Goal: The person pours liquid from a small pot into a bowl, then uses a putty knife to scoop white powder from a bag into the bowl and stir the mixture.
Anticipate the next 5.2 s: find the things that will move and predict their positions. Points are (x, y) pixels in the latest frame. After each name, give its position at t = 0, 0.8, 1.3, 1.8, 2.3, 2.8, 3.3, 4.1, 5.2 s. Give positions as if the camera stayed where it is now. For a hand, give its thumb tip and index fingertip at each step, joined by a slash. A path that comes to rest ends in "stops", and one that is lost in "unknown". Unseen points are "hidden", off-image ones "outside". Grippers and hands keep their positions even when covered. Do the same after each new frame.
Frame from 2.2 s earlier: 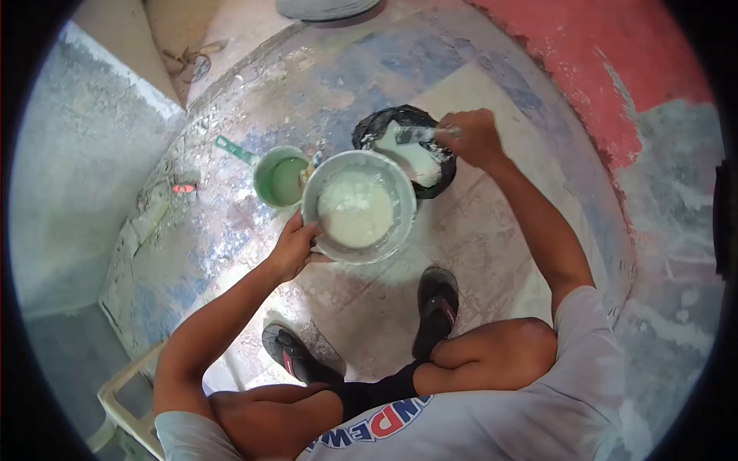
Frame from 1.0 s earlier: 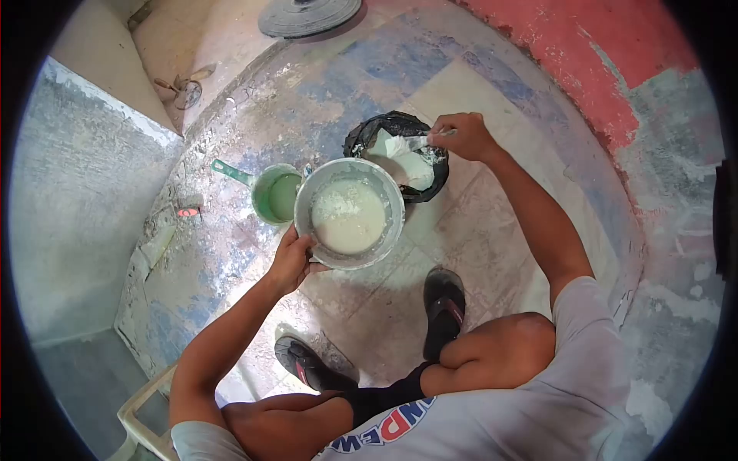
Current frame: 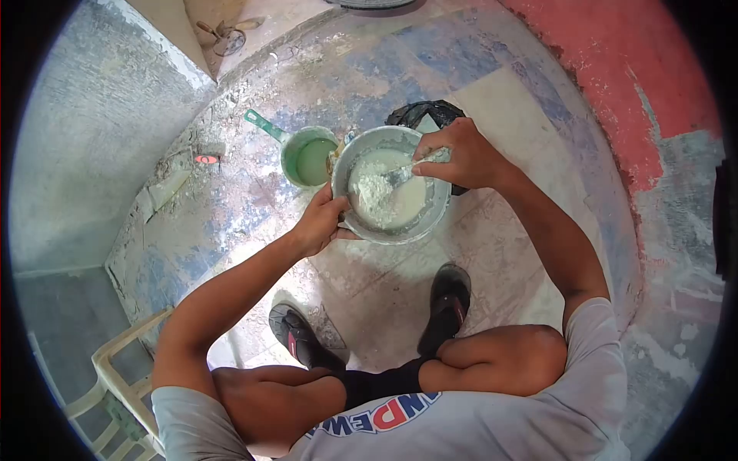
putty knife: (408, 172) (405, 160) (441, 164) (471, 136) (475, 165) (481, 157) (449, 147) (442, 145) (470, 116)
right hand: (422, 172)/(423, 160) (420, 161)/(422, 150) (459, 167)/(461, 156) (487, 137)/(486, 129) (493, 160)/(491, 156) (495, 157)/(497, 155) (467, 145)/(466, 138) (458, 142)/(458, 136) (485, 119)/(487, 113)

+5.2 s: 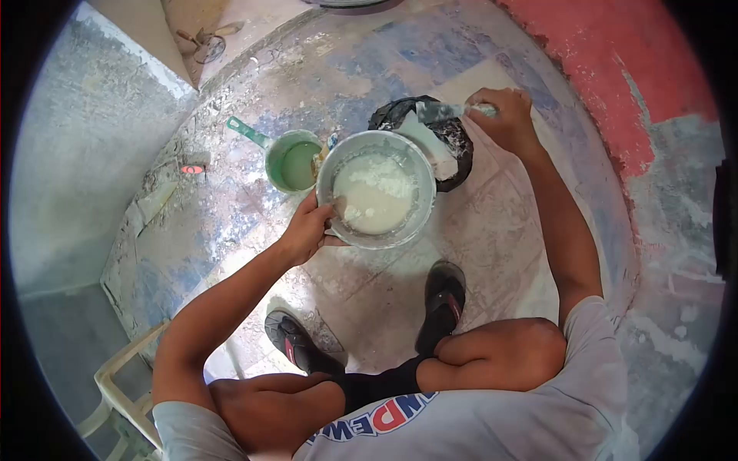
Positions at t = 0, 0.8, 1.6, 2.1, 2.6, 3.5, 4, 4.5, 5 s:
putty knife: (454, 111) (464, 149) (424, 164) (412, 177) (408, 157) (463, 147) (427, 144) (392, 151) (405, 127)
right hand: (469, 113)/(471, 107) (477, 149)/(480, 145) (441, 161)/(440, 154) (428, 171)/(426, 163) (432, 151)/(431, 142) (477, 147)/(480, 143) (443, 137)/(444, 130) (409, 145)/(410, 139) (423, 127)/(426, 117)

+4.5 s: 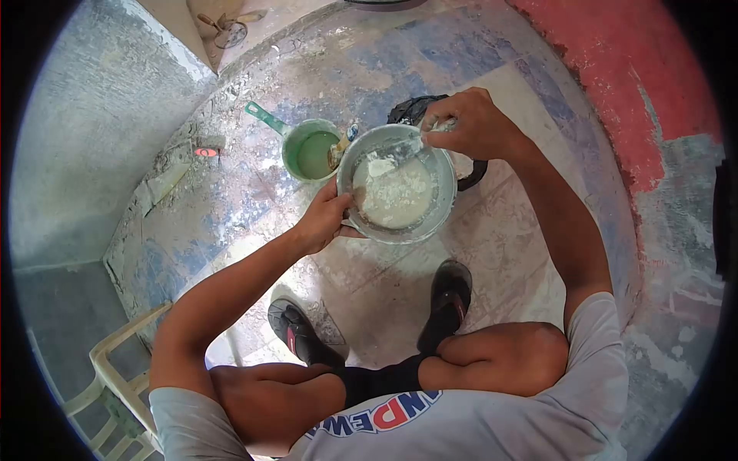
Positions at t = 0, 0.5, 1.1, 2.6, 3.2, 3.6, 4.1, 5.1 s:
putty knife: (414, 145) (428, 122) (471, 133) (456, 122) (447, 126) (444, 126) (438, 125) (468, 140)
right hand: (431, 140)/(433, 135) (446, 124)/(449, 114) (482, 132)/(486, 128) (470, 123)/(470, 115) (462, 122)/(465, 117) (460, 127)/(460, 121) (453, 129)/(453, 124) (479, 144)/(482, 139)

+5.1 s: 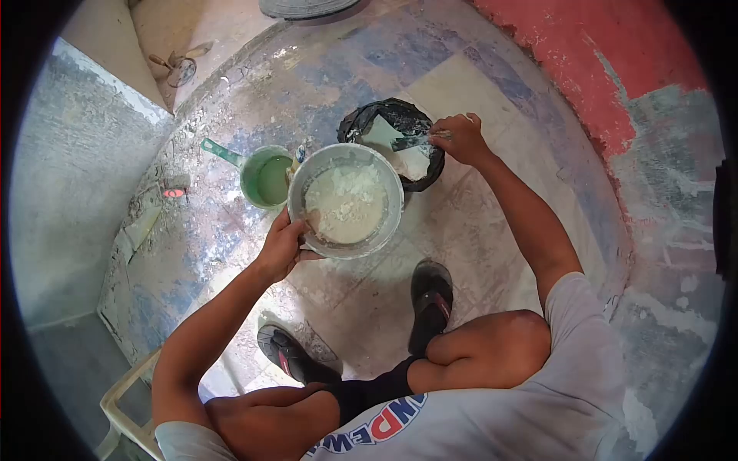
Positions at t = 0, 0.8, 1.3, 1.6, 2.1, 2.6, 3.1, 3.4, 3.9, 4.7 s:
putty knife: (420, 139) (432, 153) (430, 127) (395, 141) (382, 168) (364, 154) (356, 152) (363, 178) (385, 173) (391, 178)
right hand: (432, 141)/(435, 135) (441, 153)/(443, 149) (440, 125)/(441, 121) (408, 136)/(408, 131) (393, 163)/(394, 153) (374, 151)/(376, 144) (366, 148)/(370, 139) (377, 173)/(378, 164) (402, 173)/(398, 160) (408, 178)/(405, 169)

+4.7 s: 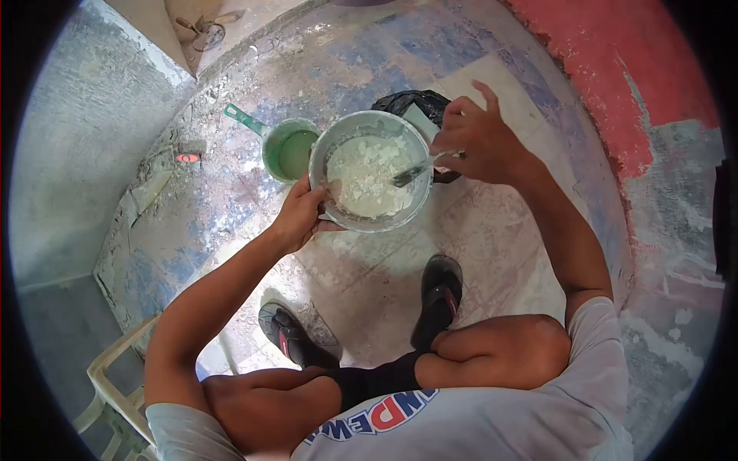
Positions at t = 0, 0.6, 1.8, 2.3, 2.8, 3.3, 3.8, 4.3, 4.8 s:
gray mixing bowl: (370, 171) (365, 175) (365, 172) (364, 172) (363, 172) (353, 172) (358, 173) (363, 173) (372, 172)
putty knife: (427, 165) (480, 95) (482, 124) (519, 135) (480, 123) (454, 139) (450, 130) (447, 153) (461, 113)
left hand: (326, 193)/(334, 172) (321, 198)/(327, 177) (321, 196)/(329, 174) (318, 194)/(328, 175) (317, 194)/(327, 175) (309, 201)/(318, 178) (313, 199)/(323, 178) (318, 199)/(326, 177) (326, 198)/(334, 177)
right hand: (444, 168)/(443, 158) (485, 106)/(488, 107) (469, 142)/(473, 146) (504, 135)/(500, 144) (482, 130)/(482, 125) (473, 151)/(463, 148) (462, 137)/(459, 131) (456, 155)/(452, 153) (481, 113)/(475, 110)

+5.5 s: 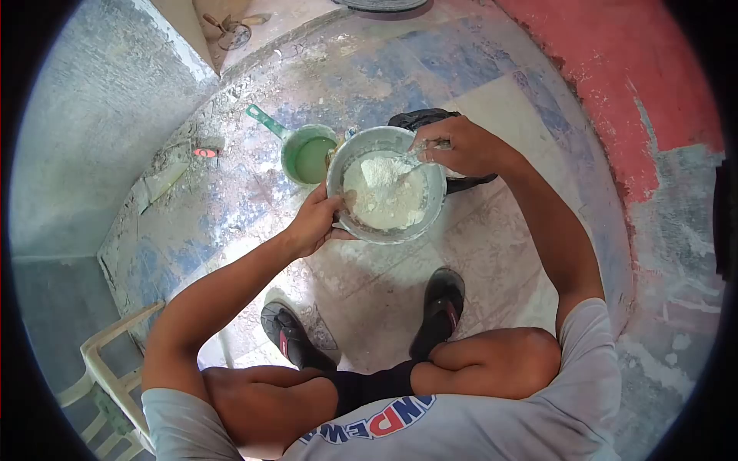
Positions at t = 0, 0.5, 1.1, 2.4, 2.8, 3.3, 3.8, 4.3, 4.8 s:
putty knife: (407, 161) (397, 159) (421, 141) (423, 179) (432, 162) (414, 163) (395, 163) (403, 153) (466, 156)
right hand: (425, 156)/(419, 151) (411, 157)/(408, 150) (437, 141)/(434, 134) (443, 178)/(436, 172) (451, 163)/(445, 156) (439, 160)/(429, 152) (418, 163)/(409, 156) (426, 156)/(418, 150) (478, 155)/(477, 150)

